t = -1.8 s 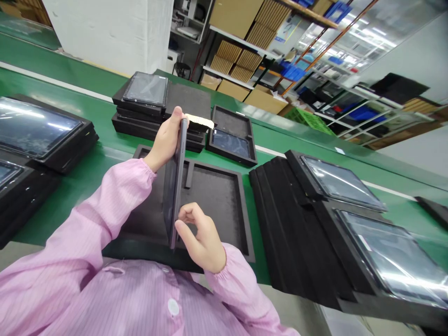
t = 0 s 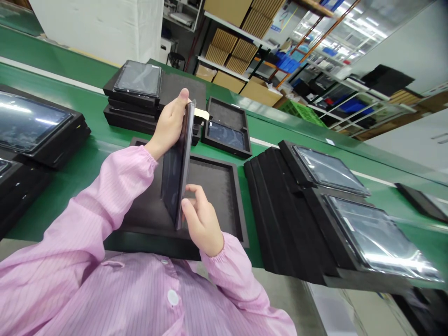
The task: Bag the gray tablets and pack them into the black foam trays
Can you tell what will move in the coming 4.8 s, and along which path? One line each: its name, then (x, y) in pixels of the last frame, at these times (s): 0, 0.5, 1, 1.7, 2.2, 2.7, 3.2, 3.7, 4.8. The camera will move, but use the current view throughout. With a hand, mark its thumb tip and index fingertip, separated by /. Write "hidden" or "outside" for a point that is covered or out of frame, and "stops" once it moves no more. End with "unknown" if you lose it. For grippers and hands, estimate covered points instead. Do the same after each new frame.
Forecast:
gray tablet: (179, 165) (184, 169) (187, 191) (167, 193) (167, 176) (167, 175) (167, 174) (169, 173) (151, 181)
clear plastic film: hidden hidden hidden (172, 200) (167, 179) (87, 202) (169, 181) (174, 172) (151, 181)
left hand: (189, 81)/(187, 116) (165, 117)/(179, 129) (205, 118)/(198, 153) (153, 242)/(156, 222) (147, 200)/(148, 178) unknown
right hand: (183, 199)/(180, 192) (172, 201)/(171, 180) (158, 204)/(158, 187) (190, 192)/(172, 195) (191, 186)/(199, 175) (108, 248)/(102, 256) (200, 193)/(199, 191) (187, 195)/(192, 182) (122, 230)/(115, 210)

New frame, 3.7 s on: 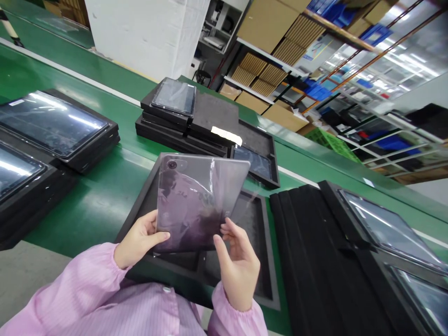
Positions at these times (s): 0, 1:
gray tablet: (197, 203) (173, 205)
clear plastic film: (203, 203) (173, 205)
left hand: (172, 233)/(175, 217) (147, 209)/(148, 200)
right hand: (216, 234)/(223, 220) (139, 262)/(135, 235)

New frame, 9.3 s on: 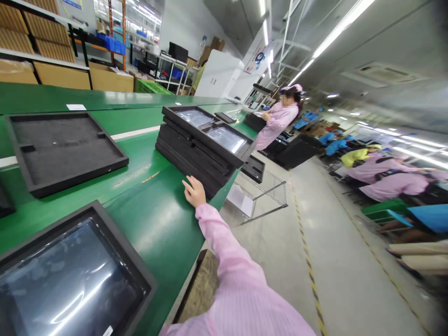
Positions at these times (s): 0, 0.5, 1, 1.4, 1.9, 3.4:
black foam tray: (42, 289) (42, 289) outside outside outside outside
clear plastic film: (56, 285) (56, 285) (56, 285) (56, 285) (56, 285) outside
right hand: (187, 188)/(182, 181) (180, 210)/(181, 200) (84, 269)/(93, 240) outside unknown

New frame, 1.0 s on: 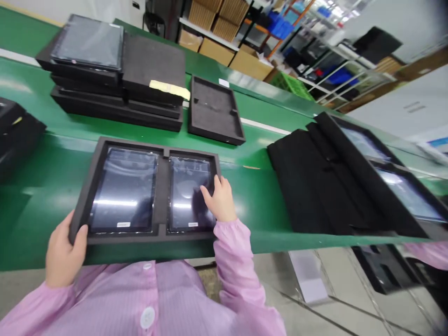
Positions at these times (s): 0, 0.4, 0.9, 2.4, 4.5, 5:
gray tablet: (126, 189) (126, 189) (126, 204) (153, 175) hidden hidden
clear plastic film: (126, 189) (130, 185) (65, 205) (153, 175) hidden hidden
clear plastic film: (190, 193) (190, 193) (190, 193) (183, 178) hidden hidden
left hand: (81, 224)/(75, 208) (89, 215)/(83, 198) (93, 214)/(90, 195) (170, 217)/(166, 190) unknown
right hand: (198, 186)/(205, 175) (152, 152)/(153, 151) (45, 183)/(52, 184) (195, 145)/(196, 136) unknown

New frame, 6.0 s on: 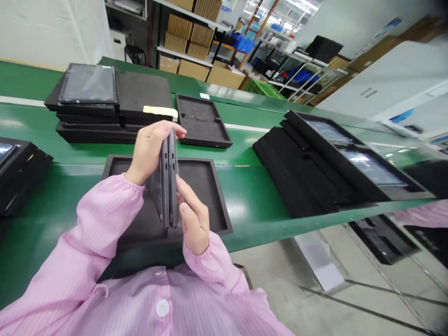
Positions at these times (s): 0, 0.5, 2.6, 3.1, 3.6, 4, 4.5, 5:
gray tablet: (163, 179) (171, 183) (142, 178) (141, 177) (133, 190) (135, 195) (148, 198) (147, 205)
gray tablet: (173, 179) (181, 183) (150, 177) (148, 176) (144, 188) (149, 193) (165, 195) (163, 202)
left hand: (168, 119)/(185, 136) (187, 125)/(201, 139) (132, 125)/(145, 134) (129, 127)/(145, 134) (129, 135)/(149, 138) (138, 139)/(156, 146) unknown
right hand: (181, 204)/(176, 178) (183, 207)/(183, 182) (135, 234)/(150, 187) (138, 244)/(151, 189) (146, 265)/(149, 198) (140, 255)/(147, 196) (139, 261)/(145, 204) unknown

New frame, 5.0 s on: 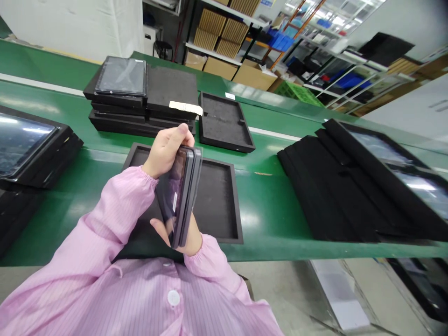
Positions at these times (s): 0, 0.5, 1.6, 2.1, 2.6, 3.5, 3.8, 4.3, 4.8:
gray tablet: (177, 197) (170, 179) hidden (156, 170) (157, 169) (160, 192) (164, 194) (156, 204) (155, 180)
gray tablet: (191, 197) (180, 180) hidden (163, 169) (165, 167) (169, 191) (172, 194) (165, 204) (162, 139)
left hand: (187, 118)/(188, 151) (169, 98)/(178, 134) unknown

